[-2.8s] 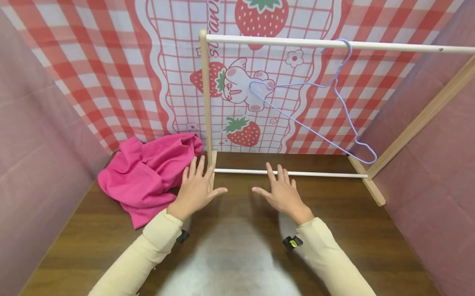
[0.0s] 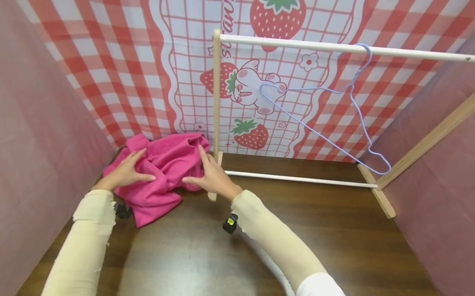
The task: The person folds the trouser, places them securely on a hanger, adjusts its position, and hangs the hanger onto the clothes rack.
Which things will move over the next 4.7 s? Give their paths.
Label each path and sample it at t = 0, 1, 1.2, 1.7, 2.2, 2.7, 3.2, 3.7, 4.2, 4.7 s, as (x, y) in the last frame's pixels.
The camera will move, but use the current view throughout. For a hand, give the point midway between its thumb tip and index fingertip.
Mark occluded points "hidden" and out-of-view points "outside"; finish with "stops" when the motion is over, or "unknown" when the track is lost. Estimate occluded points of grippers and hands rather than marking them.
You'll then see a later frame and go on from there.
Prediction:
pink trousers: (162, 173) (170, 175) (167, 177) (166, 178) (165, 183) (162, 184) (159, 187) (160, 208) (175, 216) (225, 224)
left hand: (156, 162) (172, 174) (171, 173) (170, 178) (168, 177) (167, 177) (168, 175) (176, 186) (194, 196) (229, 209)
right hand: (197, 161) (197, 164) (197, 167) (197, 171) (194, 171) (193, 170) (195, 169) (206, 174) (226, 181) (263, 197)

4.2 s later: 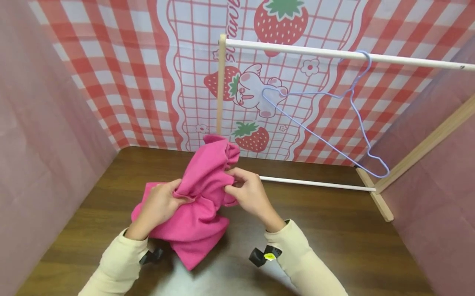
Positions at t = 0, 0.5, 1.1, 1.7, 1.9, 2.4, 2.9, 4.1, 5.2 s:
pink trousers: (197, 206) (232, 222) (251, 229) (253, 230) (252, 230) (254, 230) (254, 229) (247, 225) (249, 226)
left hand: (197, 196) (231, 209) (251, 222) (252, 223) (251, 223) (253, 224) (254, 223) (231, 189) (236, 197)
right hand: (229, 182) (265, 198) (282, 209) (282, 215) (280, 216) (282, 217) (282, 214) (295, 204) (295, 223)

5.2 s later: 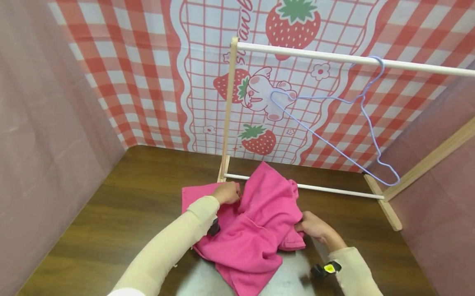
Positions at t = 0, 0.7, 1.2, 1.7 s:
pink trousers: (254, 229) (247, 225) (246, 224) (240, 224)
left hand: (241, 199) (220, 194) (215, 196) (199, 201)

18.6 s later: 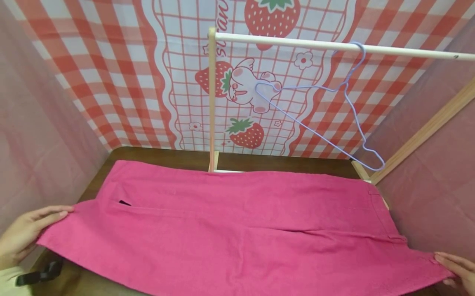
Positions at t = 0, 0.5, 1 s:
pink trousers: hidden (238, 226) (241, 216)

